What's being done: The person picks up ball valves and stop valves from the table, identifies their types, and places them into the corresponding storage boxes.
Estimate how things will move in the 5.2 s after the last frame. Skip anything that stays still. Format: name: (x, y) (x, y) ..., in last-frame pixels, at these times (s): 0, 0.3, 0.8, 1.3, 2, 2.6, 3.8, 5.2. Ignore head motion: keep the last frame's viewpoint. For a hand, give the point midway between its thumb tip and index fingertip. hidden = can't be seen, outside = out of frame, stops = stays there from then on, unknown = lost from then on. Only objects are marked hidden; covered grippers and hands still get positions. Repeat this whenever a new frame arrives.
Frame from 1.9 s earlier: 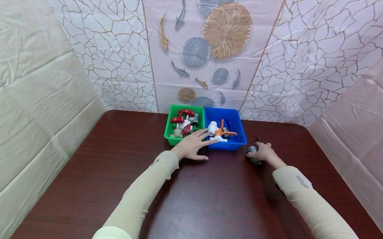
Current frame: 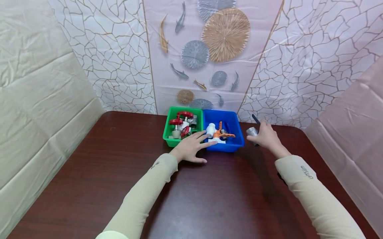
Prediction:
silver metal ball valve with dark lever: (254, 134) (253, 132) (245, 127) (232, 124) (224, 126) stops
right hand: (257, 128) (256, 129) (248, 124) (235, 121) (227, 123) (224, 123) (227, 126) (228, 124)

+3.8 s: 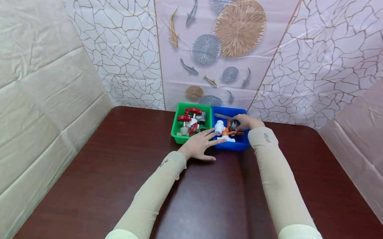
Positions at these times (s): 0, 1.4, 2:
right hand: (237, 124) (238, 122) (244, 119)

